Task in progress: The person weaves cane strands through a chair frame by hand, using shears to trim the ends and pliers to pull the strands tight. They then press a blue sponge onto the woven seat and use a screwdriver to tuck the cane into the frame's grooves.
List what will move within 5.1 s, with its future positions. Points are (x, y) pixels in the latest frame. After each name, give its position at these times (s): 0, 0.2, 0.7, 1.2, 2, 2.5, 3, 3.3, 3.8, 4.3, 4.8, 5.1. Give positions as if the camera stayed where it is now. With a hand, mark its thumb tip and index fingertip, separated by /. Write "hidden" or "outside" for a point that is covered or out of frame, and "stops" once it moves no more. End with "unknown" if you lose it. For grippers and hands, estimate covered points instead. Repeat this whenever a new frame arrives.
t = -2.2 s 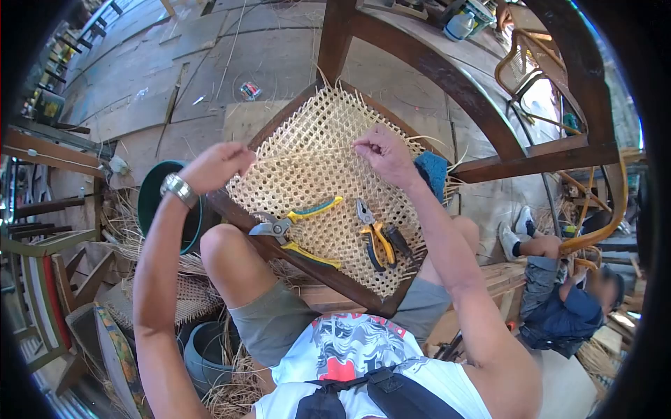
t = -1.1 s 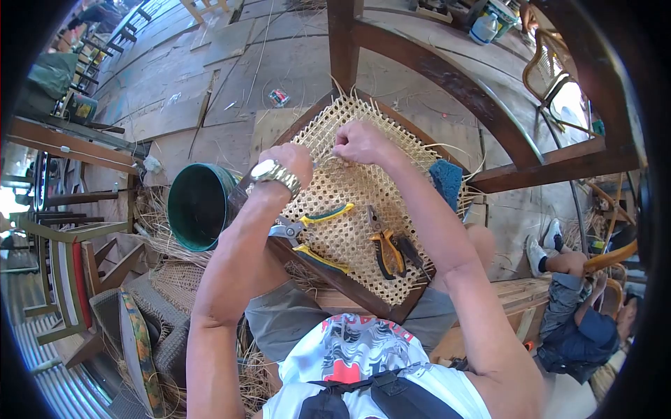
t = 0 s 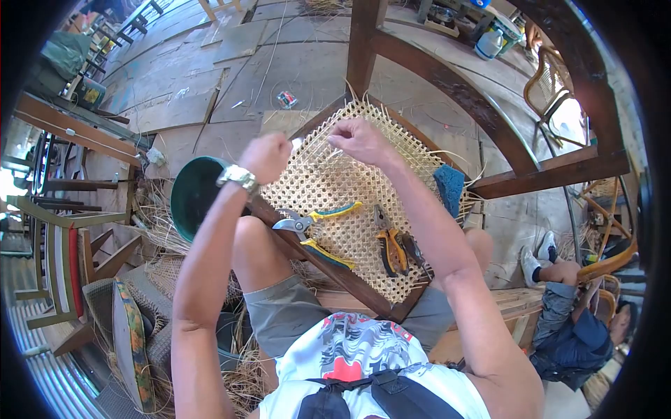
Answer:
flat metal weaving tool: (296, 144) (313, 163) hidden hidden hidden hidden (292, 164) (290, 163) (286, 162) (282, 161) (254, 162) (238, 163)
long cane strand: (315, 150) (325, 158) (323, 156) (276, 148) (317, 156) (271, 161) (303, 157) (305, 152) (270, 160) (290, 157) (295, 156) (288, 155)
left hand: (289, 145)/(281, 151) (306, 160)/(300, 165) (311, 168)/(300, 168) (258, 148)/(239, 157) (305, 165)/(298, 166) (257, 159)/(238, 166) (283, 164)/(277, 167) (290, 161)/(287, 160) (255, 162)/(238, 168) (269, 161)/(266, 166) (279, 165)/(275, 166) (282, 157)/(273, 164)
right hand: (332, 141)/(335, 145) (337, 146)/(341, 148) (330, 154)/(334, 153) (301, 148)/(300, 140) (328, 149)/(335, 148) (303, 152)/(307, 146) (311, 150)/(319, 148) (310, 149)/(318, 146) (305, 158)/(308, 154) (296, 151)/(306, 151) (307, 150)/(313, 149) (295, 160)/(300, 154)

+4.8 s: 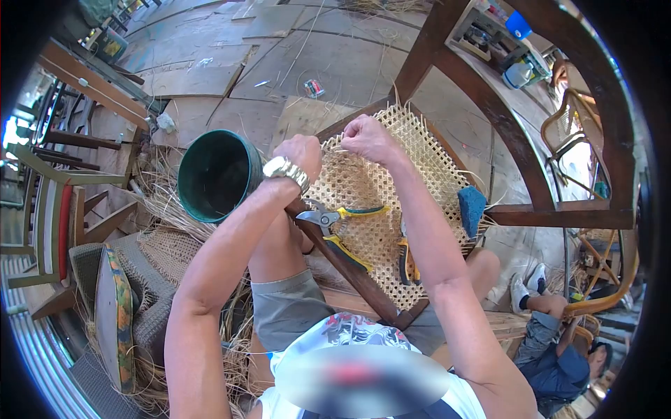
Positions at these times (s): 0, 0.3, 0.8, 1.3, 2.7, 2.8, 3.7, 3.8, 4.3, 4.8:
flat metal weaving tool: (288, 146) (270, 144) (242, 140) (304, 148) (301, 131) (300, 131) (309, 154) stops
long cane strand: (331, 149) (324, 146) (297, 148) (308, 151) (323, 144) (324, 144) (322, 148) (321, 149) stops
left hand: (314, 155)/(308, 155) (316, 147)/(305, 152) (239, 142)/(228, 149) (292, 153)/(284, 154) (315, 147)/(292, 146) (312, 146)/(289, 146) (302, 153)/(295, 152) (304, 156)/(297, 155) (305, 151)/(296, 151) (305, 158)/(297, 160)
right hand: (345, 145)/(351, 146) (331, 152)/(336, 147) (318, 150)/(320, 139) (313, 144)/(317, 144) (334, 142)/(337, 145) (333, 143)/(338, 145) (335, 143)/(338, 145) (333, 144)/(335, 145) (335, 143)/(337, 143) (327, 144)/(330, 142)

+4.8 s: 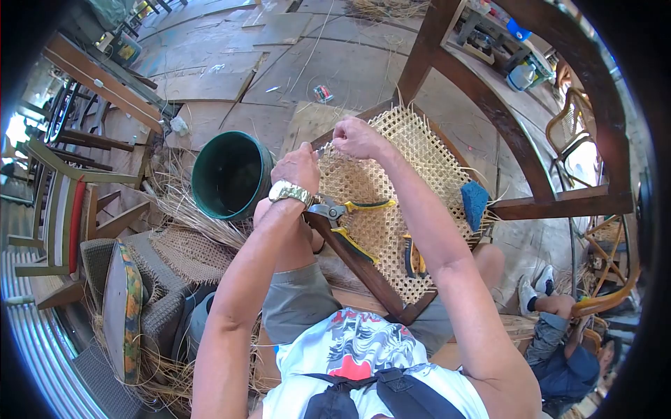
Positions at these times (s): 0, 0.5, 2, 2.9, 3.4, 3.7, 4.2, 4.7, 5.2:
yellow and green pruning shears: (341, 215) (341, 215) (341, 215) (330, 164) (330, 215) stops
flat metal weaving tool: (318, 153) hidden (286, 142) (285, 141) (302, 147) (301, 144) hidden hidden hidden
long cane strand: (325, 149) (322, 149) (314, 149) (305, 146) (321, 150) (314, 151) stops
left hand: (314, 154)/(306, 156) (313, 152)/(308, 152) (303, 147)/(294, 152) (297, 141)/(296, 147) (308, 148)/(304, 146) (309, 146)/(306, 144) (293, 134)/(291, 134) (291, 140)/(289, 140) (291, 143)/(287, 143)
right hand: (335, 142)/(338, 140) (331, 147)/(332, 142) (349, 256)/(360, 201) (334, 168)/(335, 175) (334, 204)/(339, 166) (321, 155)/(318, 143) (323, 149)/(323, 145) (323, 146)/(321, 142) (316, 149)/(326, 144)

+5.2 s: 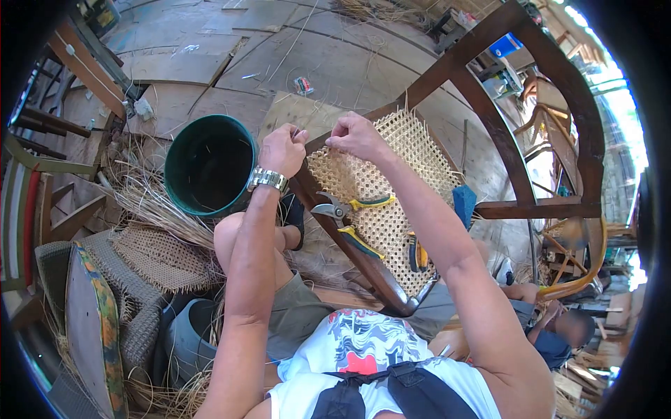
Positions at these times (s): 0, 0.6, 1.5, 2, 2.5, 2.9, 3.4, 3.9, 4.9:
black-handled screwdriver: hidden hidden (437, 245) (414, 141) (364, 118) (361, 119) (363, 120) (352, 122) (397, 238)
flat metal weaving tool: hidden hidden hidden (320, 138) (316, 185) (319, 188) (320, 187) (318, 188) (355, 207)
left hand: (304, 133)/(295, 132) (310, 133)/(298, 134) (337, 139)/(318, 137) (340, 143)/(316, 137) (356, 183)/(341, 156) (358, 184)/(339, 154) (354, 184)/(337, 150) (354, 185)/(335, 150) (373, 207)/(361, 186)
right hand: (329, 143)/(337, 139) (325, 142)/(332, 136) (437, 257)/(438, 251) (405, 138)/(401, 136) (351, 120)/(350, 123) (350, 122)/(350, 124) (351, 124)/(351, 123) (335, 132)/(339, 130) (405, 255)/(414, 246)

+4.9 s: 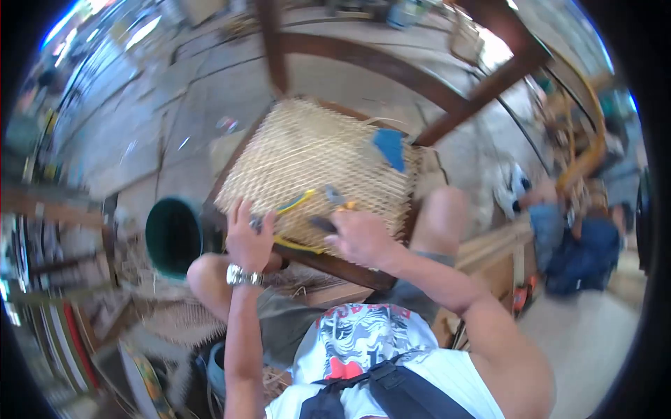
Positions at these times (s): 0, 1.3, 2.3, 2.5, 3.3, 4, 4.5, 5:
yellow and green pruning shears: (275, 223) (286, 212) (304, 205) stops
blue sponge: (389, 147) (380, 167) (245, 139) (262, 119) (497, 291) (495, 278) (500, 280) (500, 280)
black-handled screwdriver: (323, 224) (323, 253) stops
flat metal weaving tool: (255, 223) (277, 233) (182, 140) (178, 155) hidden hidden hidden hidden
left hand: (271, 213)/(252, 202) (290, 233)/(273, 220) (201, 131)/(205, 135) (192, 142)/(194, 145) (253, 143)/(242, 140) (289, 160)/(281, 162) (284, 159)/(275, 155) (340, 119)/(327, 116)
right hand: (330, 239)/(340, 224) (395, 159)/(386, 149) (248, 146)/(242, 124) (266, 123)/(263, 114) (498, 288)/(508, 284) (501, 278)/(495, 276) (489, 283)/(489, 279) (316, 243)/(329, 200)

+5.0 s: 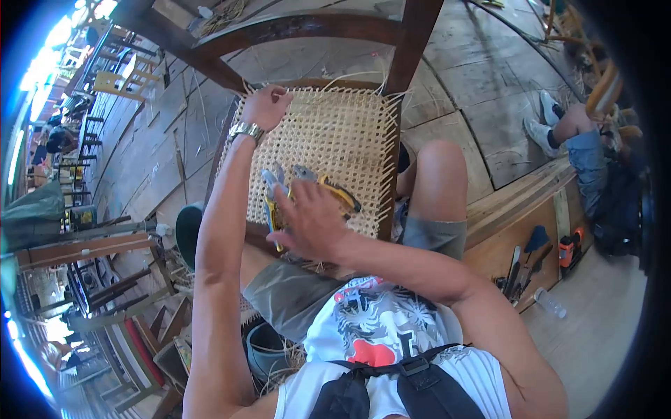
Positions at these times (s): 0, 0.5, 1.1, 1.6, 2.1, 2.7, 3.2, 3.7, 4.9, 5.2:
yellow and green pruning shears: (277, 194) (278, 188) (344, 161) (363, 103) (361, 98) (323, 155) stops
flat metal weaving tool: hidden hidden hidden hidden hidden hidden hidden (314, 92) (294, 83) (282, 115)
short curved cane strand: (351, 74) (363, 73) (365, 62) (373, 78) (374, 78) (351, 83) (332, 89) (327, 97) (313, 55) (297, 85)
left hand: (290, 96)/(281, 97) (343, 83)/(336, 78) (346, 73)/(341, 72) (355, 81)/(349, 77) (353, 81)/(350, 78) (306, 110)/(304, 110) (326, 88)/(323, 84) (322, 87)/(321, 84) (321, 85)/(315, 76) (291, 85)/(295, 87)
right hand: (279, 233)/(281, 188) (274, 229)/(260, 195) (366, 151)/(328, 142) (358, 113)/(359, 99) (357, 110)/(356, 91) (325, 142)/(307, 103) (344, 79)/(343, 65) (340, 85)/(335, 69) (334, 61)/(342, 46) (319, 86)/(314, 75)

